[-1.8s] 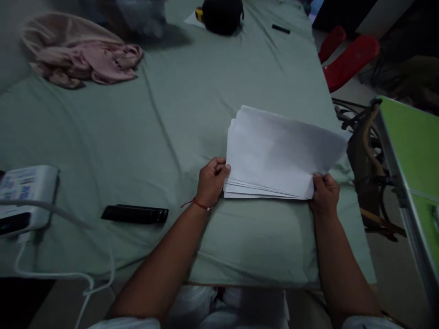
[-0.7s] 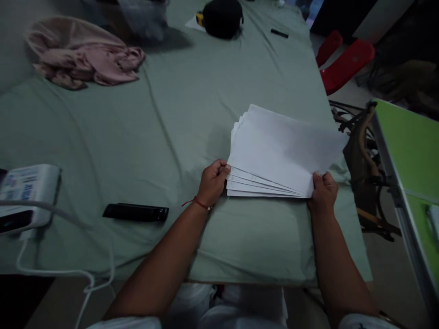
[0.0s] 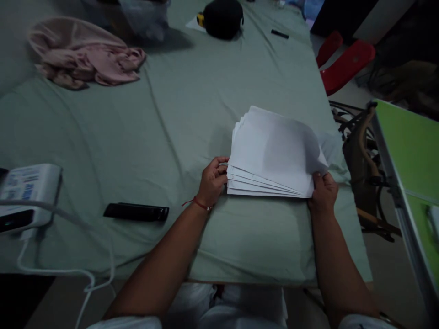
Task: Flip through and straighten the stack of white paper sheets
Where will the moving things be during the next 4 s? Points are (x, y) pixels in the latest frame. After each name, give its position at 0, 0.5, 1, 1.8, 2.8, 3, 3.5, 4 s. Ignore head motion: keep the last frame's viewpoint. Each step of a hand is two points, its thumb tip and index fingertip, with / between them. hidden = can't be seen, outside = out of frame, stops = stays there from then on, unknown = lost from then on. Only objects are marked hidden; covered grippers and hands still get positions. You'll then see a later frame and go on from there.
stack of white paper sheets: (277, 154) (281, 153) (277, 153) (266, 172) (267, 172) (267, 173) stops
left hand: (230, 179)/(230, 162) (235, 178)/(229, 156) (233, 171)/(222, 158) (224, 164)/(230, 166) (225, 170)/(228, 162) (226, 163)/(227, 166) (228, 172)/(232, 173) (221, 172)/(223, 177)
right hand: (314, 170)/(314, 171) (315, 171)/(316, 174) (315, 171)/(316, 173) (304, 176)/(306, 182) (304, 174)/(305, 178) stops

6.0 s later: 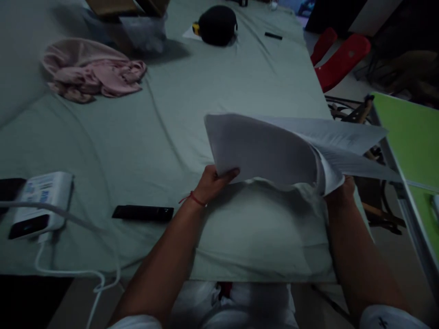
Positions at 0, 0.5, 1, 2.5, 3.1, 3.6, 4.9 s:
stack of white paper sheets: (283, 152) (280, 164) (279, 162) (268, 192) (277, 161) (272, 160) (270, 157)

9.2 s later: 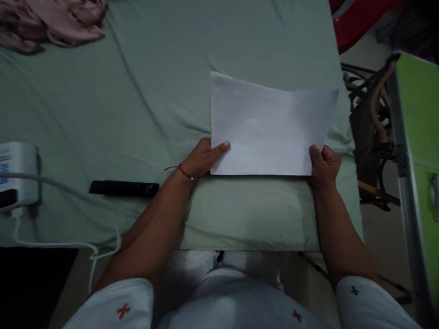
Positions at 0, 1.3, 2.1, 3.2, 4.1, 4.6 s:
stack of white paper sheets: (268, 128) (280, 131) (271, 192) (252, 208) (246, 195) (220, 175)
left hand: (234, 142)/(231, 146) (244, 155)/(239, 146) (226, 211)/(229, 201) (209, 206)/(210, 216) (170, 204)/(172, 197) (119, 217)/(113, 190)
right hand: (312, 145)/(316, 161) (334, 150)/(333, 155) (301, 224)/(307, 217) (286, 228)/(286, 215) (275, 213)/(279, 211) (247, 190)/(254, 190)

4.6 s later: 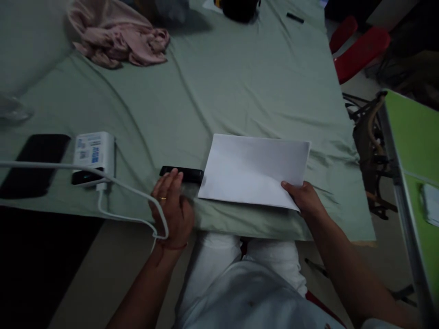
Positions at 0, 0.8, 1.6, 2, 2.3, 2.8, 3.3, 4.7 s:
stack of white paper sheets: (254, 171) (250, 159) (291, 190) (301, 165) (283, 150) (292, 139) (292, 141) (300, 132)
left hand: (182, 195)/(184, 172) (188, 200)/(199, 174) (221, 193)/(223, 182) (266, 147)/(261, 149) (259, 145)/(250, 157) (257, 145)/(253, 143) (256, 149)/(253, 148) (264, 150)/(255, 152)
right hand: (280, 183)/(281, 185) (273, 170)/(275, 174) (317, 202)/(319, 202) (326, 182)/(328, 180) (315, 157)/(312, 161) (323, 154)/(322, 157) (324, 153)/(323, 157) (330, 153)/(329, 157)

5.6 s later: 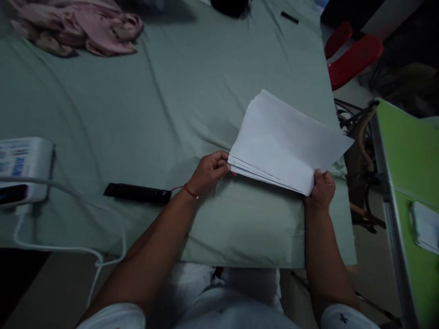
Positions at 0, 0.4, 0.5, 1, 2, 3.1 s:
stack of white paper sheets: (283, 147) (283, 146) (279, 147) (268, 157) (269, 152) (277, 145)
left hand: (235, 168)/(231, 165) (231, 164)/(230, 164) (227, 157)/(229, 161) (232, 157)/(230, 162) (236, 161)/(226, 166) (241, 167)/(232, 166)
right hand: (316, 168)/(316, 174) (316, 168)/(316, 173) (314, 169)/(315, 171) (307, 170)/(309, 169) (311, 168)/(313, 170) (315, 169)/(316, 171)

